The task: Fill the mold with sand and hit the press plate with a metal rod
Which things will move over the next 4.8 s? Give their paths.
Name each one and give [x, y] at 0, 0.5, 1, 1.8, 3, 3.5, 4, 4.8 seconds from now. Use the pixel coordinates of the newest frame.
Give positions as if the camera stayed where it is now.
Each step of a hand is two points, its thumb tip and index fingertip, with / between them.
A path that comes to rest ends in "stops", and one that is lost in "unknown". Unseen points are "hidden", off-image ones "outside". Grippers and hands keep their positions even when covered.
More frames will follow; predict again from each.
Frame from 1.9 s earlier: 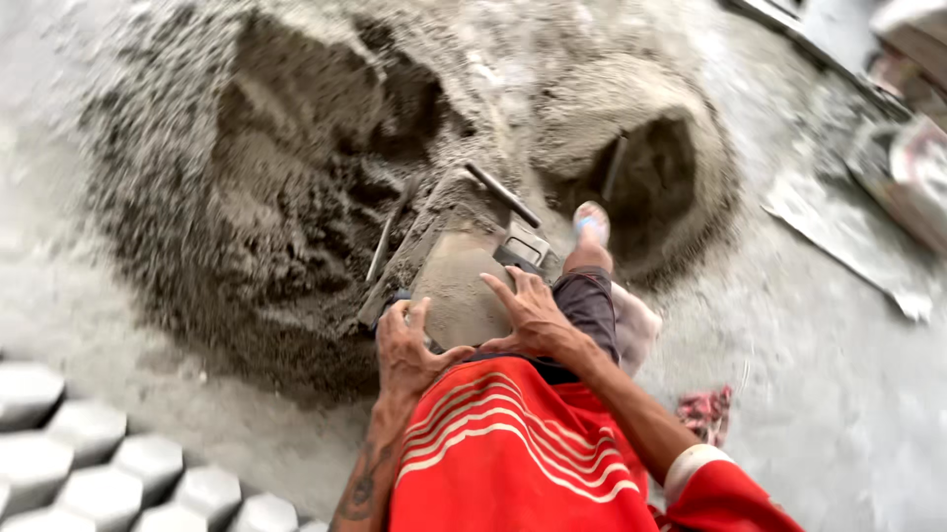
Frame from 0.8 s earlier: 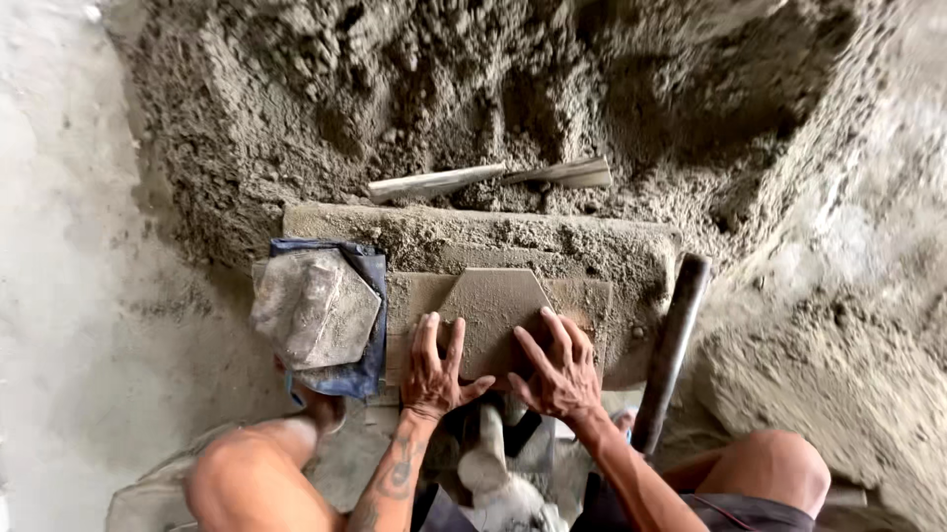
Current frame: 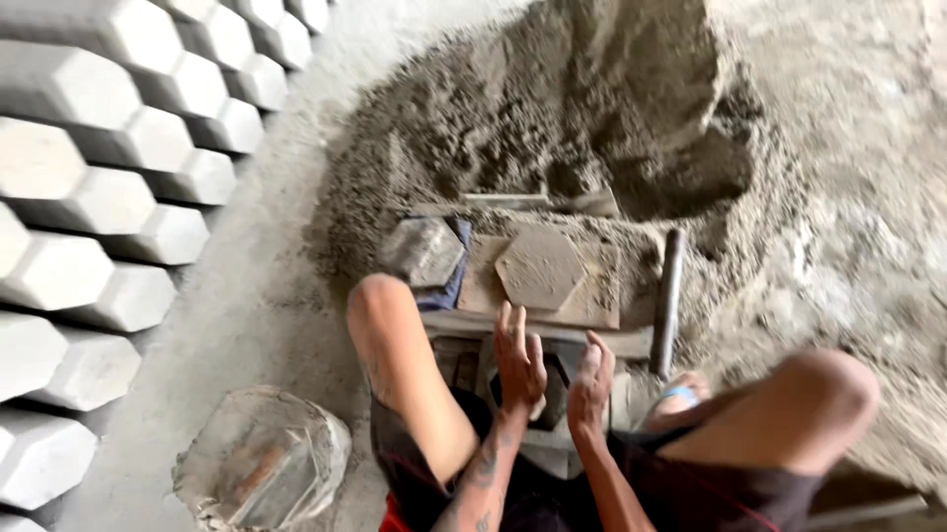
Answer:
steel hexagonal mold with handles: [542, 392] [542, 392] [542, 392] [542, 392] [539, 411] [549, 302] [552, 279] [552, 272]
left hand: [536, 338]/[525, 308] [553, 293]/[549, 297] [531, 292]/[516, 271] [560, 281]/[554, 256] [444, 348]/[440, 373] [451, 249]/[454, 265] [487, 239]/[471, 235] [513, 267]/[510, 240]
right hand: [595, 347]/[593, 328] [610, 267]/[559, 269] [543, 328]/[566, 269] [563, 270]/[556, 261] [638, 382]/[634, 409] [648, 268]/[638, 287] [626, 253]/[635, 260] [581, 251]/[581, 227]

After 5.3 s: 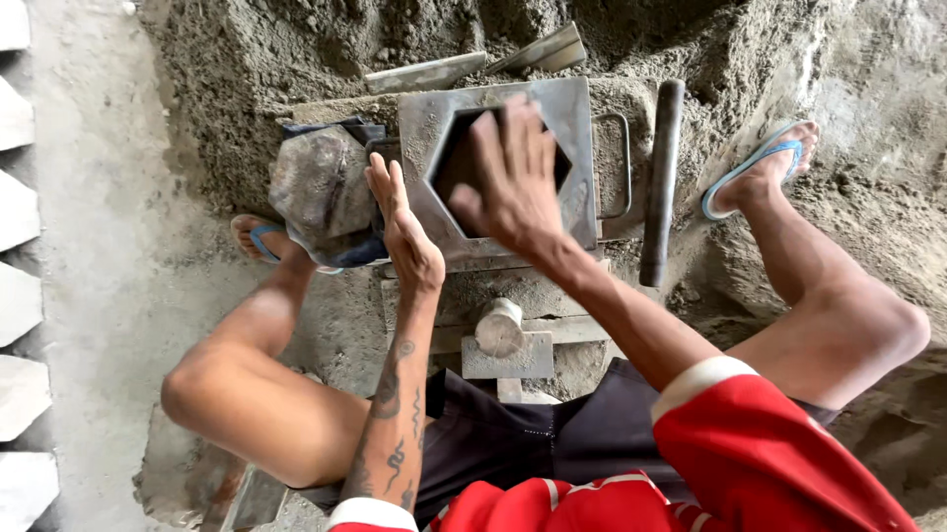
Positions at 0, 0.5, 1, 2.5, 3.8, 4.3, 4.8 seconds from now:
flat scraper board: [426, 74] [426, 74] [426, 74] outside outside [487, 36] [412, 151]
darker flat scraper board: [540, 53] [540, 53] [540, 53] hidden outside [572, 38] [496, 100]
left hand: [405, 214]/[398, 164] [489, 146]/[455, 99] [460, 157]/[452, 114] outside [445, 15]/outside [459, 92]/[457, 62] [430, 199]/[427, 182]
right hand: [459, 176]/[505, 112] [532, 152]/[556, 99] [537, 134]/[548, 85] outside [585, 55]/[584, 12] [570, 86]/[595, 36] [547, 121]/[533, 116]

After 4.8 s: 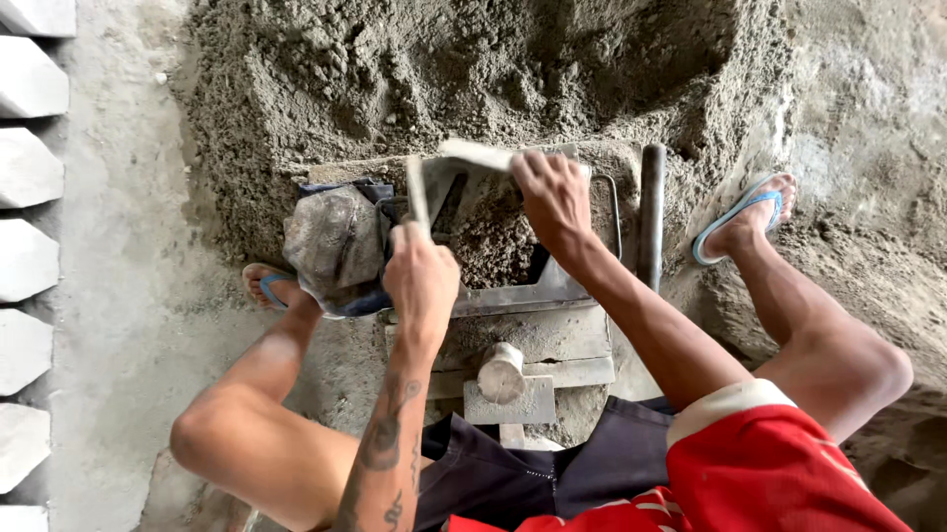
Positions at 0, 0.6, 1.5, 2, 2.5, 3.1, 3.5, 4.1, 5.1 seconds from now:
flat scraper board: [419, 207] [453, 196] [419, 231] [416, 194] [413, 187] [445, 198] [438, 205] [489, 204] [429, 155]
darker flat scraper board: [496, 160] [530, 201] [497, 192] [542, 130] [530, 114] [503, 157] [544, 186] [511, 258] [514, 143]
left hand: [436, 250]/[433, 234] [465, 220]/[447, 202] [433, 266]/[421, 251] [421, 220]/[417, 226] [422, 212]/[417, 213] [455, 242]/[457, 222] [459, 231]/[440, 220] [471, 203]/[497, 196] [423, 167]/[434, 157]
right hand: [542, 179]/[530, 174] [558, 268]/[561, 240] [556, 176]/[540, 181] [548, 115]/[534, 112] [533, 111]/[525, 104] [555, 191]/[539, 181] [557, 234]/[546, 222] [551, 244]/[555, 248] [537, 140]/[533, 142]

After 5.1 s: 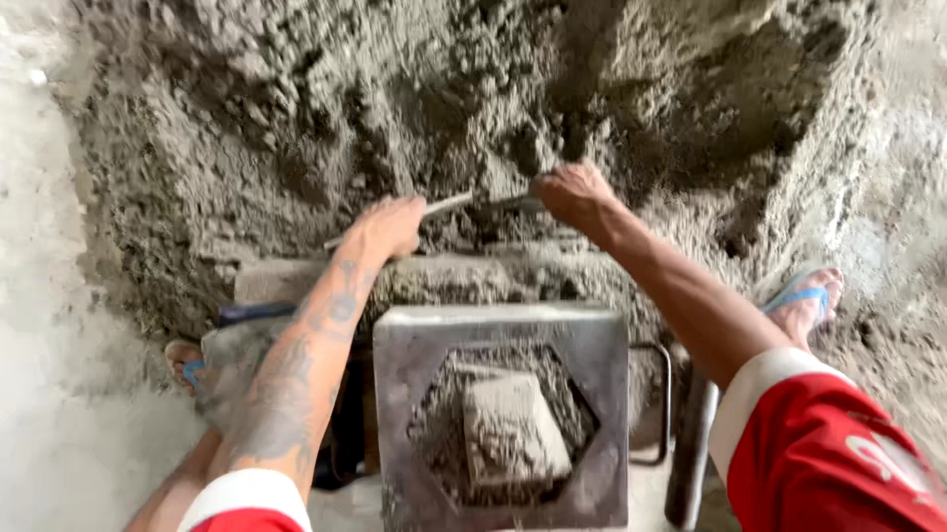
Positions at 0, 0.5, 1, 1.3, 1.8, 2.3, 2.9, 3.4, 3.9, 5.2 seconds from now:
darker flat scraper board: [525, 204] [548, 206] stops
left hand: [406, 234]/[421, 214] [377, 395]/[393, 380] [425, 520]/[420, 480] [408, 504]/[398, 451] [393, 488]/[356, 414] [448, 489]/[422, 396] outside/[608, 454] outside/[656, 523] outside outside
right hand: [556, 204]/[549, 202] [531, 443]/[591, 338] [502, 494]/[596, 413] [517, 501]/[602, 402] [606, 490]/[661, 408] [640, 468]/[647, 386] outside/[634, 450] outside/[734, 498] outside outside

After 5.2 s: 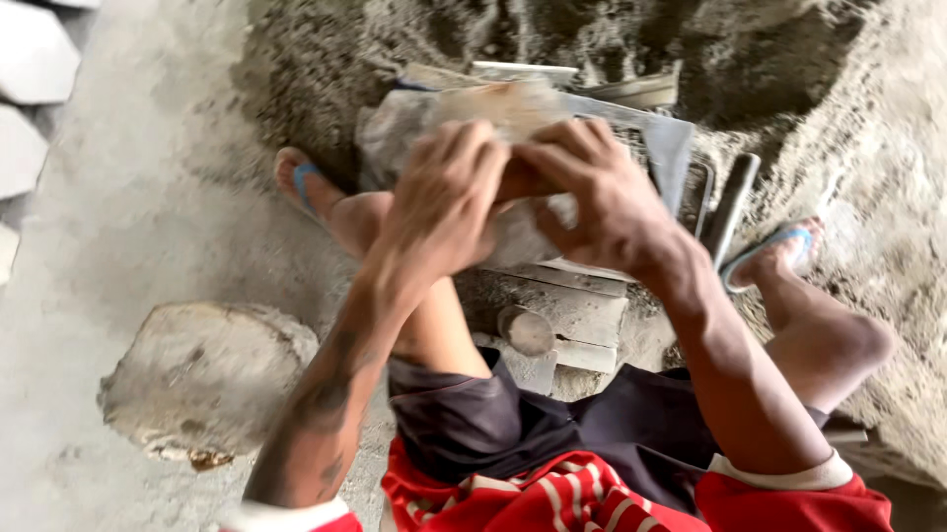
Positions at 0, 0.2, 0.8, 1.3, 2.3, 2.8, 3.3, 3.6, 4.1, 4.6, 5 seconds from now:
hexagonal press plate with wooden handle: [506, 166] [615, 161] [608, 173] [600, 185] [604, 178] [592, 179] [589, 183] stops
dark metal rod: [725, 219] [725, 219] [725, 219] [725, 219] [722, 240] [687, 223] [621, 190] [700, 108] [648, 167] [641, 208] [637, 212]
left hand: [488, 202]/[490, 158] [619, 170]/[626, 129] [592, 167]/[606, 158] [610, 166]/[603, 171] [608, 203]/[600, 161] [597, 209]/[584, 156] [553, 218]/[569, 134] stops
right hand: [516, 209]/[509, 163] [637, 122]/[642, 149] [635, 149]/[637, 179] [633, 171]/[627, 198] [699, 268]/[704, 279] [668, 262]/[660, 290] [645, 193]/[613, 237] [697, 153]/[649, 213] [645, 195]/[613, 250] [643, 217]/[620, 264] [649, 207]/[613, 249]

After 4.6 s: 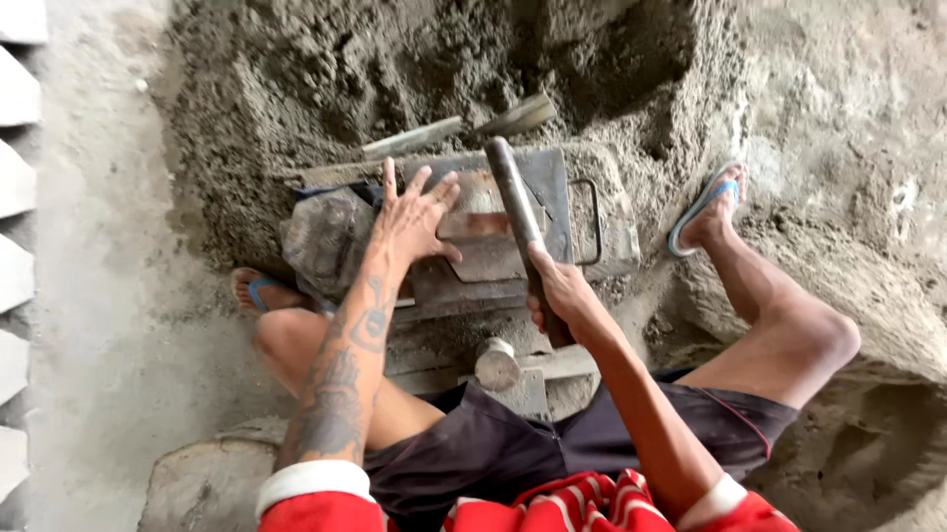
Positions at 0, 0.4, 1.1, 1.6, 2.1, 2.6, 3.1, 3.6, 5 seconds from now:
steel hexagonal mold with handles: [488, 232] [488, 232] [488, 232] [488, 232] [488, 232] [491, 225] [487, 207] [491, 216] [437, 280]
hexagonal press plate with wooden handle: [485, 225] [487, 221] [495, 224] [491, 225] [490, 228] [490, 224] [486, 206] [489, 215] [175, 404]
dark metal rod: [528, 241] [523, 248] [485, 263] [508, 267] [598, 250] [579, 243] [579, 216] [581, 229] hidden
left hand: [465, 263]/[458, 188] [470, 262]/[458, 187] [462, 264]/[459, 192] [459, 267]/[456, 196] [459, 266]/[455, 192] [419, 207]/[395, 198] [371, 224]/[365, 217] [375, 224]/[372, 215] [194, 419]/[166, 409]
right hand: [531, 249]/[529, 294] [530, 241]/[515, 285] [488, 278]/[485, 319] [514, 285]/[512, 326] [606, 257]/[589, 297] [603, 228]/[601, 245] [596, 197]/[589, 209] [599, 207]/[593, 223] [226, 375]/[204, 372]

